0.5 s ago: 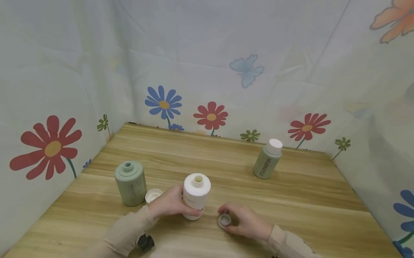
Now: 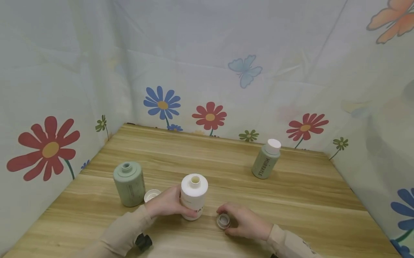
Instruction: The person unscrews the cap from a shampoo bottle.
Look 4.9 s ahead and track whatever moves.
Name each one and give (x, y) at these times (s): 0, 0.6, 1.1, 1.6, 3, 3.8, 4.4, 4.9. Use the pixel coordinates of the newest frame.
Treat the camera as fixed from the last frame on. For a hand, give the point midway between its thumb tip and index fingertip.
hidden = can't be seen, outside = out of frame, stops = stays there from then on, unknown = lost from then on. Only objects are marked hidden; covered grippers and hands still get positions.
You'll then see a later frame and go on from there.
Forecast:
slim green shampoo bottle: (265, 163) (265, 163) (265, 163) (267, 162) (268, 162) (274, 171) (272, 199) (262, 211)
white-topped bottle cap: (273, 146) (273, 146) (273, 146) (273, 146) (274, 148) (284, 158) (288, 182) (280, 196)
left hand: (194, 199) (198, 164) (258, 175) (264, 168) (262, 160) (270, 169) (273, 195) (263, 206)
right hand: (217, 219) (245, 190) (271, 166) (275, 146) (265, 147) (272, 158) (273, 179) (267, 191)

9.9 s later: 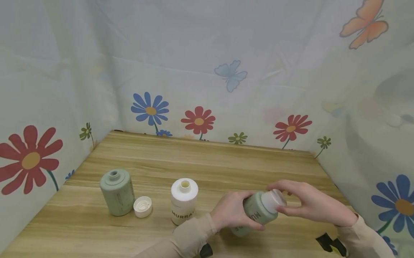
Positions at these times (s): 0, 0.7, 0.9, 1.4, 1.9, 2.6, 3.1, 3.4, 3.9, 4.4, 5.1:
right hand: (265, 199) (263, 190) (263, 195) (263, 198) (264, 195) (265, 198) (267, 199) (267, 200) (264, 194) (265, 199) (260, 193)

